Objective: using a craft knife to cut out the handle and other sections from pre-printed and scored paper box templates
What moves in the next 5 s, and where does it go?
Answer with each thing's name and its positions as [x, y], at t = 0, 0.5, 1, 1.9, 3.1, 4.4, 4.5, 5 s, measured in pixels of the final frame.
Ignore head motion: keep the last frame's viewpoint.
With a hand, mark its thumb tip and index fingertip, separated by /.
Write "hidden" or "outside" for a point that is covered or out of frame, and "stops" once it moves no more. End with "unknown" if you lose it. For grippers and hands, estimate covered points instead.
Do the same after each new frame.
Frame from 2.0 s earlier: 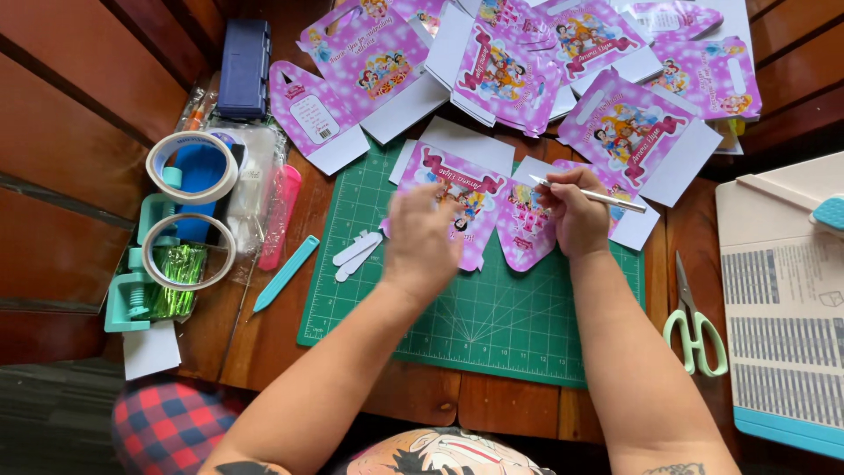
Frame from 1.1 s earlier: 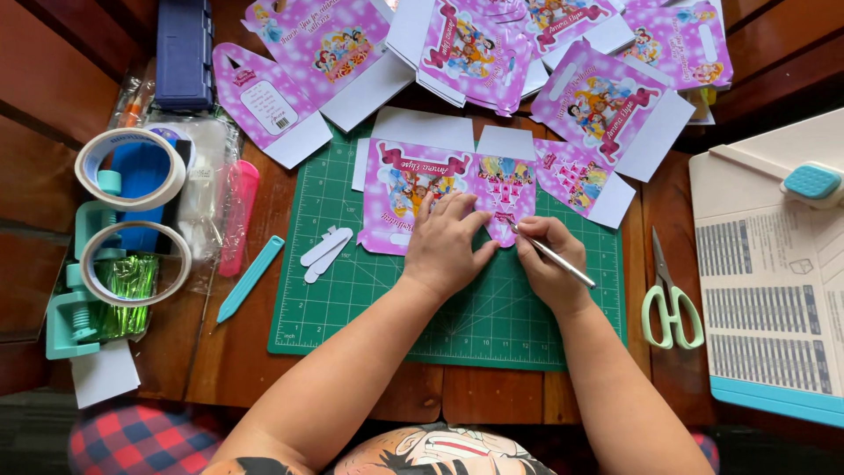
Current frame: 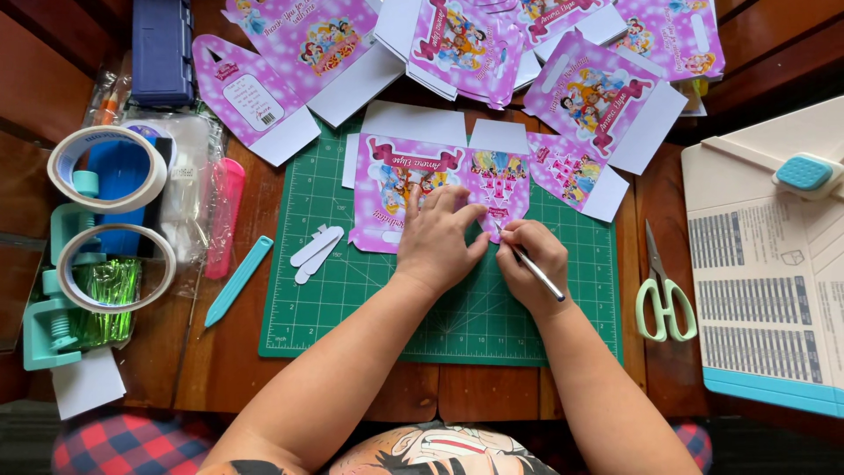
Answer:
silver craft knife: [531, 265] [530, 264] [533, 260] [529, 266] [532, 274] [533, 282] [532, 282] [572, 258]
right hand: [504, 238]/[504, 242] [504, 238]/[504, 242] [507, 234]/[507, 241] [504, 237]/[507, 247] [506, 242]/[511, 255] [508, 247]/[511, 261] [508, 248]/[511, 262] [529, 241]/[531, 239]

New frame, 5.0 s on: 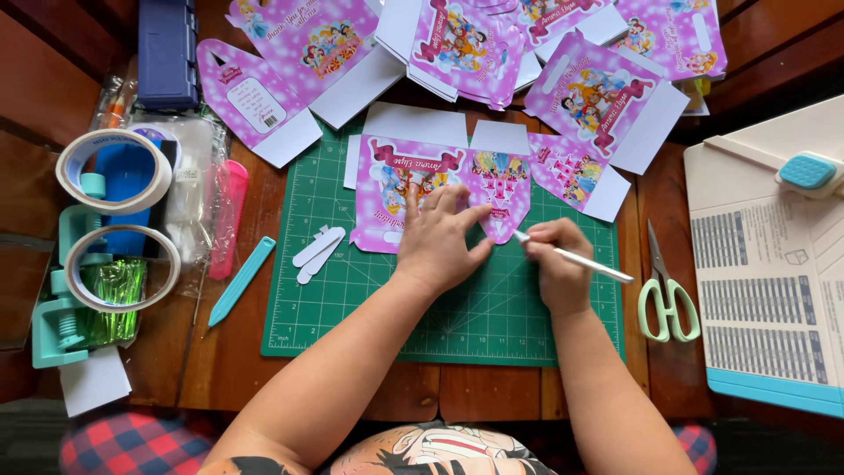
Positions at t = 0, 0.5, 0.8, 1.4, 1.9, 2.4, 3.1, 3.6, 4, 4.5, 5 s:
silver craft knife: [572, 257] [597, 247] [565, 251] [560, 236] [557, 243] [495, 260] [569, 232] [579, 250] [620, 242] [627, 244] [625, 248]
pink princess paper box template: [438, 181] [438, 181] [442, 182] [449, 188] [450, 190] [443, 193] [444, 192] [446, 192] [450, 195] [457, 185] [443, 184]
left hand: [489, 243]/[487, 212] [513, 231]/[500, 219] [515, 203]/[504, 208] [520, 198]/[513, 203] [517, 205]/[514, 210] [499, 222]/[509, 214] [518, 239]/[512, 231] [489, 170]/[473, 135] [456, 176]/[439, 120] [416, 157]/[410, 143] [395, 207]/[366, 158]
right hand: [530, 241]/[531, 239] [572, 215]/[567, 205] [536, 214]/[547, 210] [519, 203]/[543, 205] [527, 211]/[539, 213] [453, 213]/[467, 207] [546, 197]/[556, 202] [577, 210]/[562, 216] [621, 215]/[596, 206] [614, 221]/[611, 214] [608, 226]/[605, 217]

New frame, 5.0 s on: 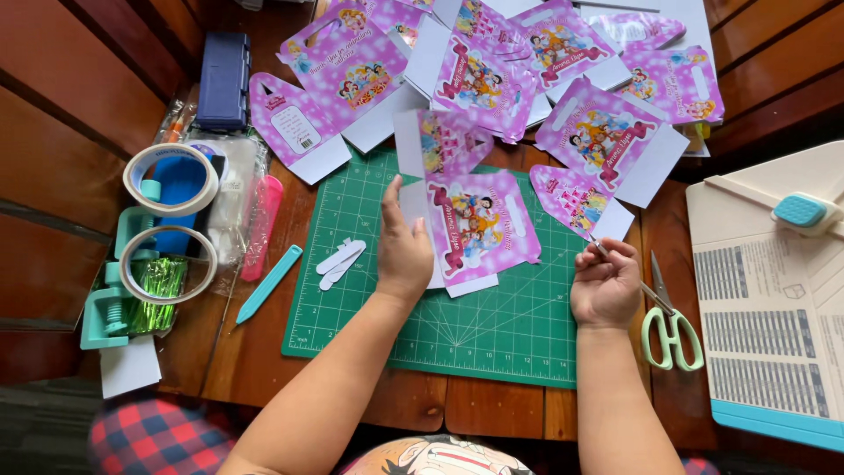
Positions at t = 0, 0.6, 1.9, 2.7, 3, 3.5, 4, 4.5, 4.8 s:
silver craft knife: [630, 274] [623, 274] [560, 234] [550, 242] [577, 234] [554, 237] stops
left hand: [417, 224]/[395, 178] [512, 275]/[510, 230] [508, 266]/[505, 235] stops
right hand: [614, 253]/[612, 244] [602, 256]/[591, 249] [529, 220]/[528, 214] [522, 226]/[523, 224] [544, 215]/[548, 213] [525, 223]/[527, 219] [522, 227]/[526, 225] stops

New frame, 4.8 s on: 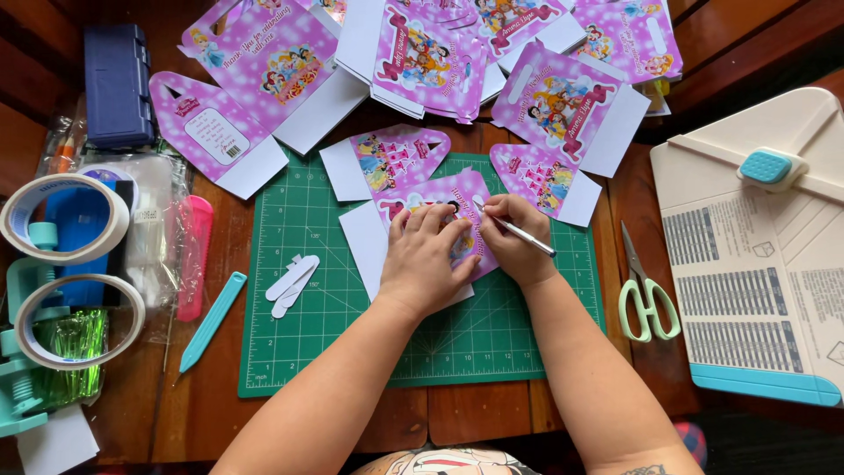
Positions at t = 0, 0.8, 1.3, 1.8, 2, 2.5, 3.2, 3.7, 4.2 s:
silver craft knife: [514, 228] [511, 236] [515, 236] [514, 239] [514, 239] [516, 240] [517, 241] stops
right hand: [484, 215]/[487, 215] [484, 217]/[488, 220] [487, 218]/[493, 222] [487, 218]/[493, 226] [487, 219]/[494, 227] [487, 220]/[496, 229] [488, 222]/[497, 232] stops

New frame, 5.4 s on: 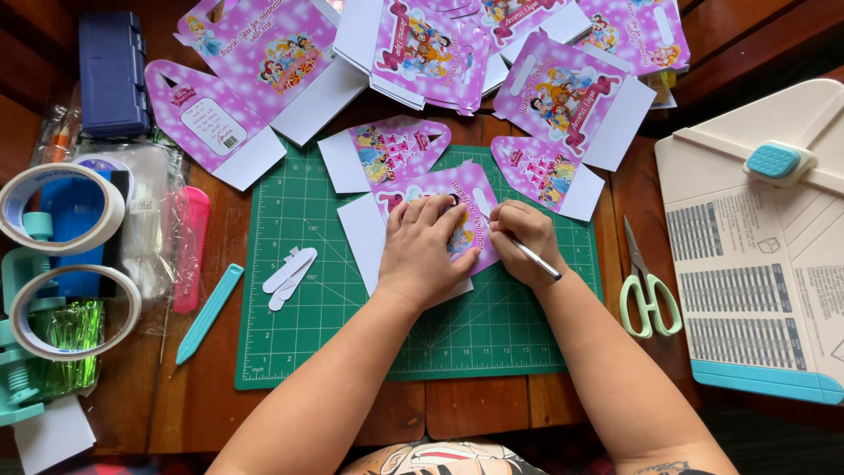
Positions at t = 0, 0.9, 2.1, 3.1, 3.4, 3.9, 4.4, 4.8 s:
silver craft knife: [524, 249] [525, 257] [529, 265] [530, 265] [531, 266] [543, 257] [532, 214] [529, 215]
right hand: [492, 227]/[501, 239] [493, 231]/[504, 244] [496, 237]/[507, 252] [501, 242]/[508, 257] [502, 243]/[509, 258] [501, 244]/[508, 250] [497, 201]/[495, 196] [494, 203]/[496, 203]

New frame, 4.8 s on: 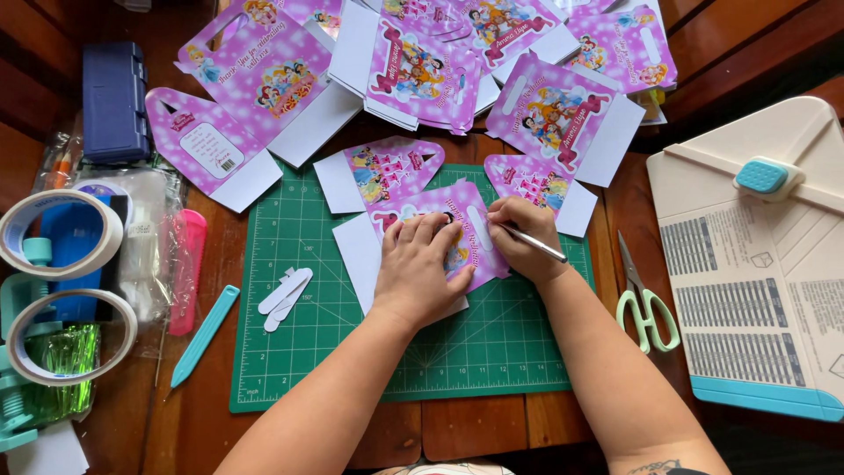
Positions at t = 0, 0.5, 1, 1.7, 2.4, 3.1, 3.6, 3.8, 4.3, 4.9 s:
silver craft knife: [525, 236] [523, 239] [523, 240] [523, 243] [523, 246] [526, 247] [526, 252] [530, 254] [531, 259] [532, 261]
right hand: [490, 224]/[491, 225] [491, 225]/[491, 227] [491, 226]/[491, 227] [490, 223]/[494, 228] [490, 225]/[497, 232] [493, 229]/[499, 236] [492, 230]/[499, 239] [493, 232]/[500, 243] stops

